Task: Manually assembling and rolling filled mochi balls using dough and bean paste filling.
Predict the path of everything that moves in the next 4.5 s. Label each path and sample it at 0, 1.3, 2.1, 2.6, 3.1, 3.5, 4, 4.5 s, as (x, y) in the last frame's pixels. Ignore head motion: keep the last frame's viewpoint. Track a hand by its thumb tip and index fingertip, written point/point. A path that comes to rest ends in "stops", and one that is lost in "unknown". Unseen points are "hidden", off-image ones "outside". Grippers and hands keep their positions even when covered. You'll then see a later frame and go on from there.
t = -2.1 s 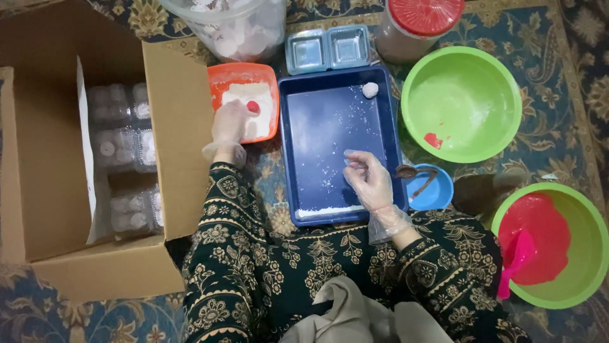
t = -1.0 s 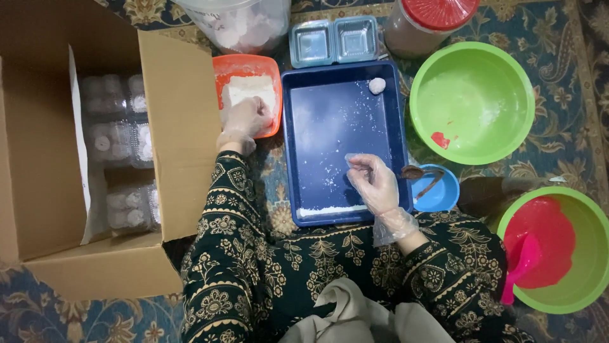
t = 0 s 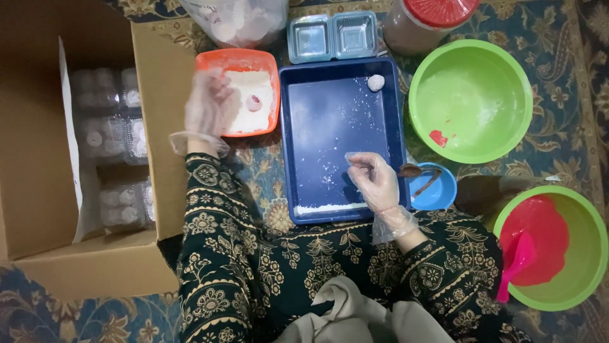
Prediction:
pink mochi ball: (254, 103) (254, 103) (256, 102) (252, 95) (260, 110) (251, 119) (252, 101) (249, 103)
cardboard box: (93, 143) (85, 154) (98, 151) stops
left hand: (204, 71)/(216, 75) (138, 82)/(162, 69) (256, 107)/(250, 108) (251, 86)/(252, 87) (252, 114)/(262, 113) (246, 121)/(253, 120) (252, 105)/(253, 95) (244, 89)/(244, 92)

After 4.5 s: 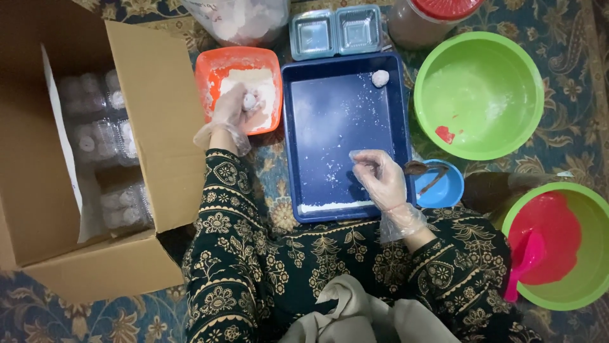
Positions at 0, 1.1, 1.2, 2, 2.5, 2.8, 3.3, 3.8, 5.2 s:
pink mochi ball: (251, 101) (230, 94) (234, 94) (346, 90) (358, 77) stops
piece of red dough: (444, 134) (444, 134) (444, 134) (444, 134) (444, 134) (444, 134) (433, 127) (431, 132) (355, 178)
left hand: (246, 86)/(247, 90) (248, 93)/(244, 90) (243, 90)/(241, 89) (349, 98)/(351, 84) (356, 89)/(359, 77) (363, 92)/(362, 85) (429, 148)/(421, 135) (428, 140)/(422, 134) (369, 185)/(367, 184)
right hand: (352, 167)/(354, 159) (351, 168)/(352, 161) (351, 168)/(352, 161) (352, 161)/(355, 151) (357, 152)/(360, 143) (379, 148)/(383, 135) (427, 135)/(439, 117) (431, 133)/(429, 132) (358, 192)/(359, 185)

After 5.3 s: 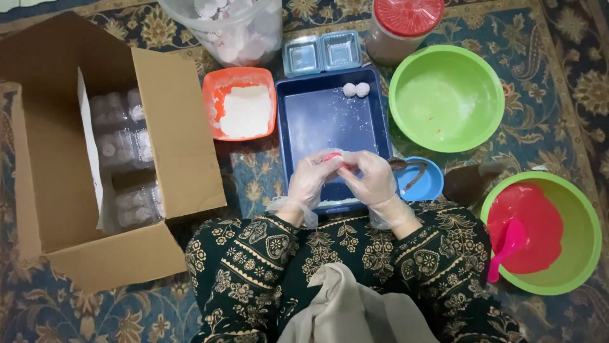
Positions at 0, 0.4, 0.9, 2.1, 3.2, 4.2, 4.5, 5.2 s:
left hand: (346, 156)/(344, 154) (341, 161)/(338, 143) (343, 155)/(342, 151) (336, 141)/(343, 146) (339, 151)/(343, 155) (342, 156)/(339, 146) (333, 142)/(336, 145) (336, 148)/(338, 151)
right hand: (338, 165)/(342, 159) (338, 162)/(348, 153) (358, 148)/(359, 138) (342, 162)/(345, 154) (340, 161)/(346, 157) (342, 158)/(349, 152) (355, 150)/(356, 137) (360, 147)/(361, 151)

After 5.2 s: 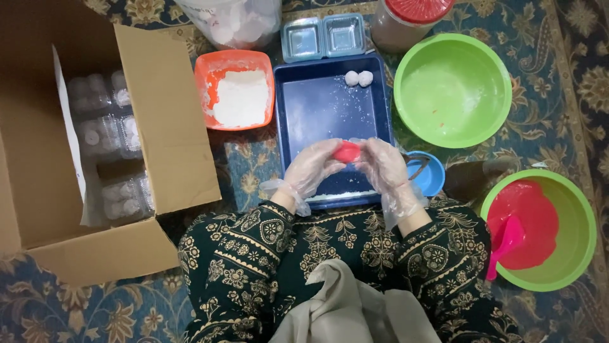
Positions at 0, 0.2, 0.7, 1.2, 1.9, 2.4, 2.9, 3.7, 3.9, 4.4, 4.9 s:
piece of red dough: (346, 152) (344, 149) (346, 150) (340, 145) (348, 156) (362, 158) (370, 153) (374, 153) (375, 154) (366, 148) (367, 146)
metal spoon: (413, 157) (413, 157) (413, 157) (403, 159) (402, 161) (401, 154) (395, 151) (389, 156) (388, 156) (385, 149) (394, 149)
left hand: (339, 142)/(339, 145) (354, 156)/(349, 147) (342, 142)/(344, 141) (334, 136)/(337, 136) (337, 140)/(346, 152) (352, 144)/(356, 152) (374, 154)/(367, 145) (376, 163)/(376, 143) (376, 165)/(376, 144) (365, 156)/(365, 137) (367, 155)/(365, 133)
right hand: (362, 141)/(362, 144) (349, 154)/(358, 148) (353, 153)/(364, 146) (405, 165)/(406, 149) (405, 163)/(405, 155) (388, 158)/(403, 156) (381, 161)/(392, 157) (383, 163)/(387, 168) (384, 162)/(390, 172) (389, 158)/(392, 159) (389, 158)/(393, 145)

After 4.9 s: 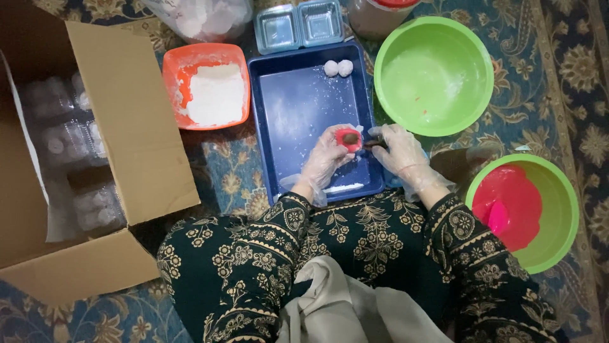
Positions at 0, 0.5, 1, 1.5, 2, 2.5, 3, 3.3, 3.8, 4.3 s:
piece of red dough: (348, 140) (354, 141) (356, 131) (363, 136) (362, 142) (358, 149) (356, 143) (359, 151) (352, 147) (355, 145)
left hand: (349, 149)/(346, 126) (353, 151)/(351, 128) (347, 141)/(351, 118) (351, 153)/(365, 121) (356, 157)/(360, 121) (359, 143)/(360, 142) (350, 130)/(357, 151) (357, 141)/(356, 146) (354, 137)/(346, 138) (355, 137)/(354, 136)
right hand: (372, 150)/(375, 136) (365, 143)/(365, 141) (380, 129)/(378, 127) (356, 141)/(381, 128) (366, 144)/(368, 129) (358, 147)/(361, 136) (352, 146)/(355, 136) (360, 139)/(362, 130) (353, 146)/(354, 134) (358, 140)/(362, 128)

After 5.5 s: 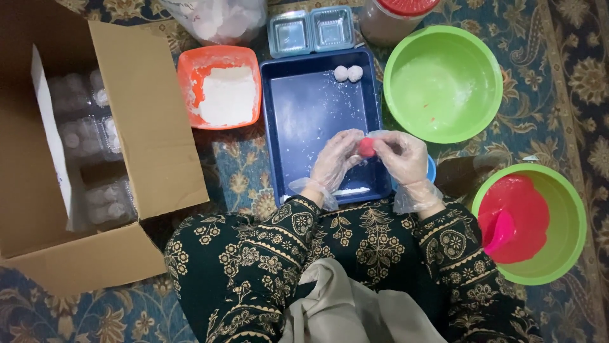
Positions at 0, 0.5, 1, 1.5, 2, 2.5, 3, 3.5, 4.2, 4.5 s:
piece of red dough: (366, 147) (363, 143) (362, 147) (362, 147) (344, 140) (256, 110) (231, 94) (233, 91) (241, 100) (248, 103)
left hand: (360, 138)/(361, 135) (361, 137)/(361, 138) (360, 136)/(362, 137) (363, 143)/(362, 141) (340, 133)/(342, 124) (249, 97)/(247, 93) (217, 94)/(220, 97) (231, 104)/(226, 89) (243, 103)/(248, 99) (246, 108)/(251, 98)
right hand: (369, 142)/(372, 139) (361, 146)/(370, 126) (366, 143)/(367, 141) (364, 144)/(367, 136) (388, 122)/(401, 104) (384, 131)/(397, 110) (384, 132)/(394, 117) (382, 132)/(393, 115) stops

